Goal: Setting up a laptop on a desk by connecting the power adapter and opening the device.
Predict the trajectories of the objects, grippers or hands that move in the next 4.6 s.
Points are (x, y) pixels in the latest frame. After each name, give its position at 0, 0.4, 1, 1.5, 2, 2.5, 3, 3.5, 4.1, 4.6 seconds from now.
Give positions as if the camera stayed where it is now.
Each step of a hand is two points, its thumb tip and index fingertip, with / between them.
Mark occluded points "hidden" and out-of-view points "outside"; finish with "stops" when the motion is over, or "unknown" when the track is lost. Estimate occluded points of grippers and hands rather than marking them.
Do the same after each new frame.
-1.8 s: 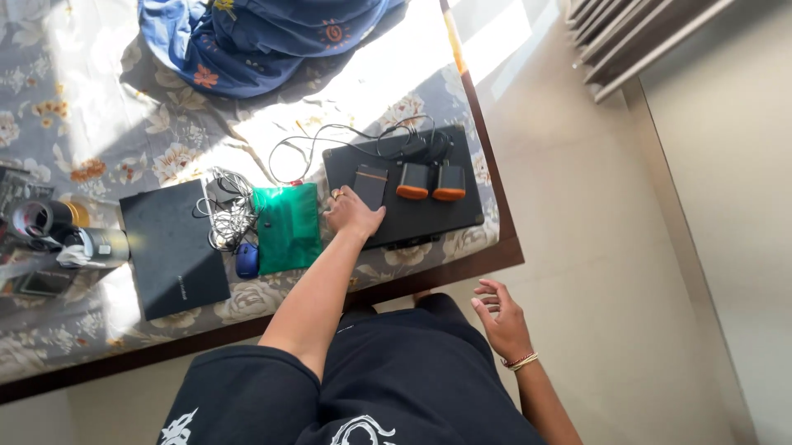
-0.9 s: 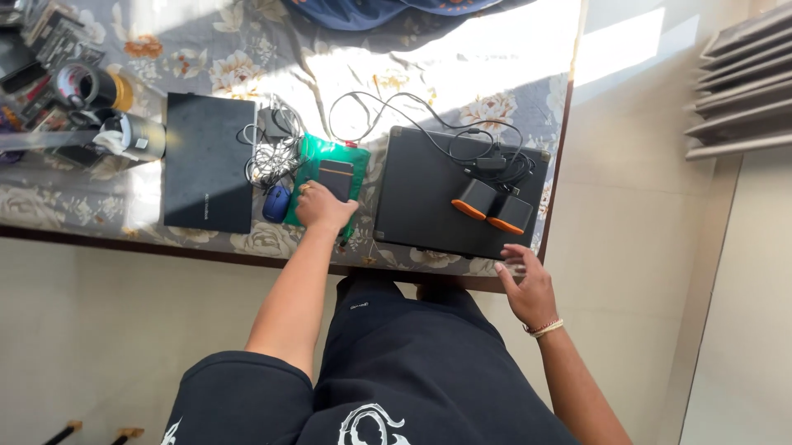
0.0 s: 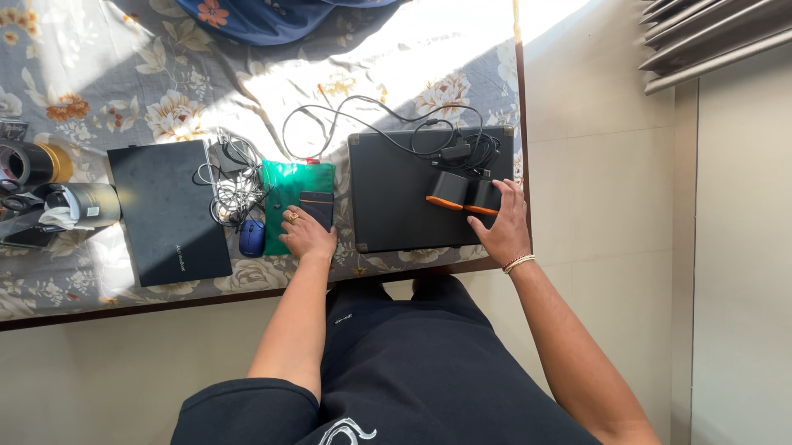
dark smartphone: (317, 211) (326, 213) (335, 210) (332, 216) stops
small black and orange speaker: (447, 190) (447, 190) (447, 190) (447, 190) (437, 220) hidden hidden hidden hidden hidden
small black and orange speaker: (484, 198) (483, 196) (483, 194) (475, 206) (462, 224) (443, 242) (369, 216) (302, 182) (298, 170) (298, 165)
black power adapter with cable: (455, 152) (455, 152) (455, 152) (455, 152) (455, 152) (455, 152) (455, 152) (447, 145) (418, 100) (392, 105)
left hand: (333, 230)/(289, 209) (338, 234)/(303, 210) (352, 229)/(311, 198) (438, 227)/(454, 172) (437, 238)/(454, 208) (423, 257)/(440, 220) (368, 240)/(360, 199) (308, 205)/(287, 178) (303, 193)/(282, 163) (292, 194)/(270, 160)
right hand: (471, 220)/(494, 181) (473, 218)/(495, 179) (476, 215)/(492, 176) (466, 224)/(481, 189) (467, 230)/(474, 203) (459, 215)/(455, 204) (372, 188)/(360, 169) (434, 173)/(426, 141) (403, 113)/(400, 113) (387, 115)/(382, 96)

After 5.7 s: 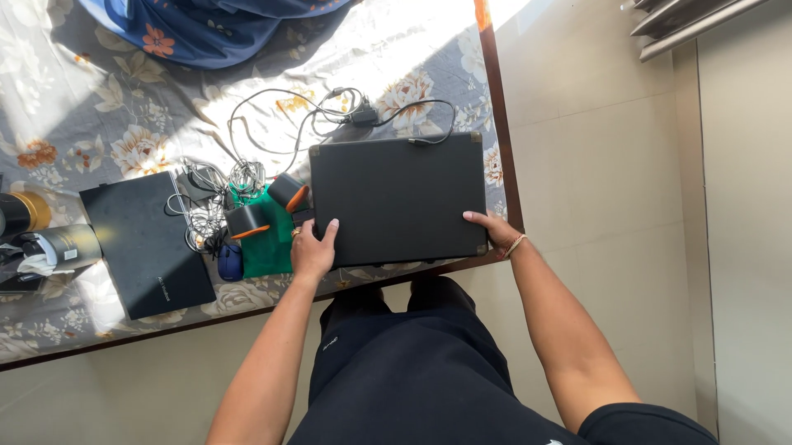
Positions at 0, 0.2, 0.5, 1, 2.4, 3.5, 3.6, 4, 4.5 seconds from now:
black case with metal corners: (398, 200) (414, 217) (445, 231) (458, 250) outside outside outside outside outside
left hand: (337, 223)/(317, 224) (342, 228)/(332, 229) (376, 222)/(364, 230) (399, 271)/(384, 264) outside outside outside outside outside
right hand: (458, 216)/(464, 203) (476, 235)/(474, 223) (509, 252)/(501, 245) (535, 267)/(529, 264) outside outside outside outside outside

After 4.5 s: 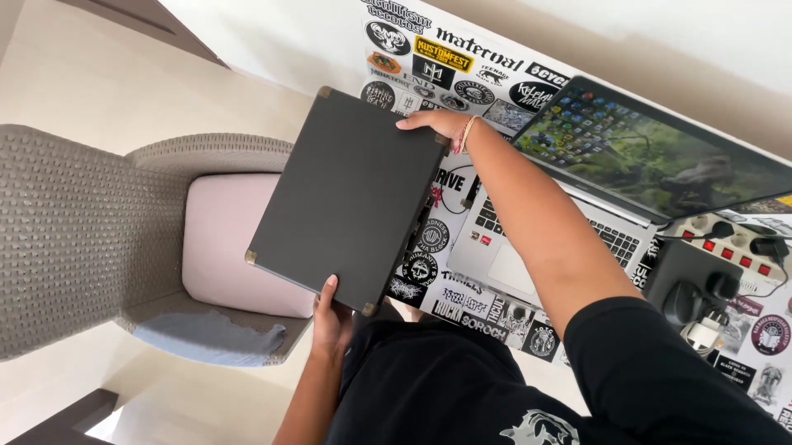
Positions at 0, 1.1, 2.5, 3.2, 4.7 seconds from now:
black case with metal corners: (348, 200) (354, 186) (359, 193) (381, 162) (389, 153)
left hand: (333, 273)/(338, 273) (335, 257)/(341, 254) (349, 264)/(343, 255) (370, 230)/(356, 233) (369, 221)/(360, 229)
right hand: (394, 129)/(396, 126) (448, 190)/(450, 183) (433, 144)/(449, 138) (457, 126)/(482, 118) (481, 161)/(477, 150)

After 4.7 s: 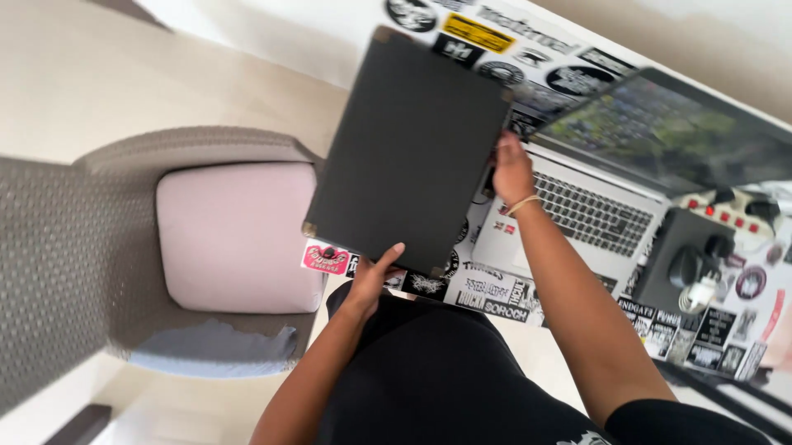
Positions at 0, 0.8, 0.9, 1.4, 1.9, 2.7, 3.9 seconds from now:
left hand: (405, 240)/(386, 241) (406, 245)/(399, 248) (406, 246)/(400, 249) (403, 246)/(401, 252) (402, 247)/(400, 254) (401, 239)/(407, 247) (404, 233)/(414, 250)
right hand: (503, 152)/(498, 139) (482, 197)/(496, 149) (482, 199)/(496, 149) (483, 210)/(497, 157) (480, 207)/(486, 175) (477, 213)/(477, 207) (456, 227)/(473, 210)

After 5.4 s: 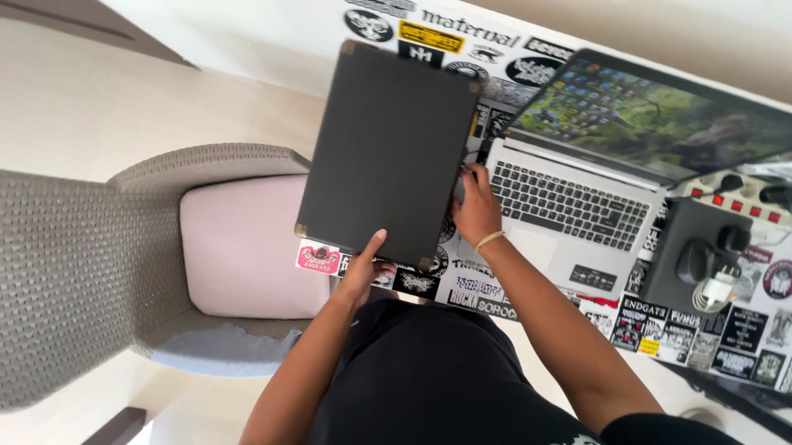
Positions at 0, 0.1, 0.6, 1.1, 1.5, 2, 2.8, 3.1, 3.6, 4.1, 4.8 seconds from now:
black case with metal corners: (389, 155) (392, 155) (414, 158) stops
left hand: (383, 231)/(386, 247) (384, 229)/(384, 243) (370, 232)/(359, 240) (341, 225)/(336, 232) (354, 230)/(346, 232) (375, 230)/(369, 238) (363, 403)/(369, 375) outside outside outside outside
right hand: (454, 200)/(457, 176) (452, 200)/(456, 176) (447, 201)/(449, 177) (454, 191)/(461, 183) (451, 189)/(457, 186) (454, 191)/(455, 176) (367, 381)/(359, 376) outside outside outside outside

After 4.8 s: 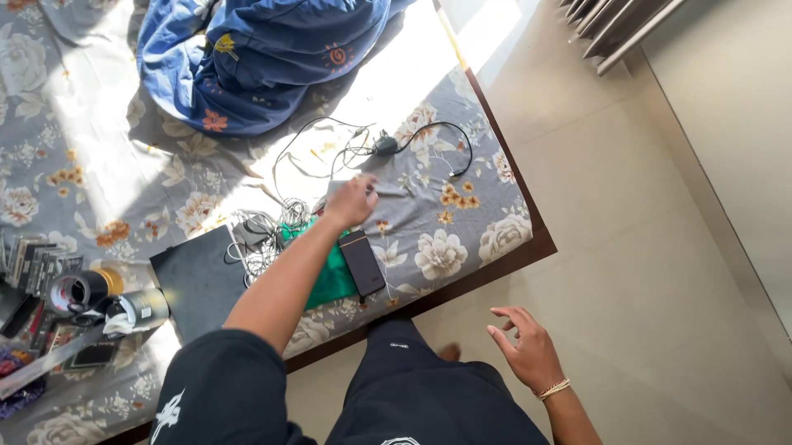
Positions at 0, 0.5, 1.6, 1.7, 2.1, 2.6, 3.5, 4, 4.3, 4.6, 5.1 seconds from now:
black power adapter with cable: (385, 146) (383, 142) (414, 95) (406, 88) (493, 150) (595, 334) outside outside outside outside outside
left hand: (375, 194)/(372, 180) (369, 164)/(368, 139) (409, 97)/(415, 81) (407, 88)/(411, 80) (475, 168)/(491, 133) (590, 342)/(623, 332) outside outside outside outside outside
right hand: (491, 329)/(491, 314) (490, 295)/(491, 282) (495, 277)/(495, 263) (492, 273)/(492, 258) (489, 231)/(514, 194) (581, 324)/(599, 308) outside outside outside outside outside

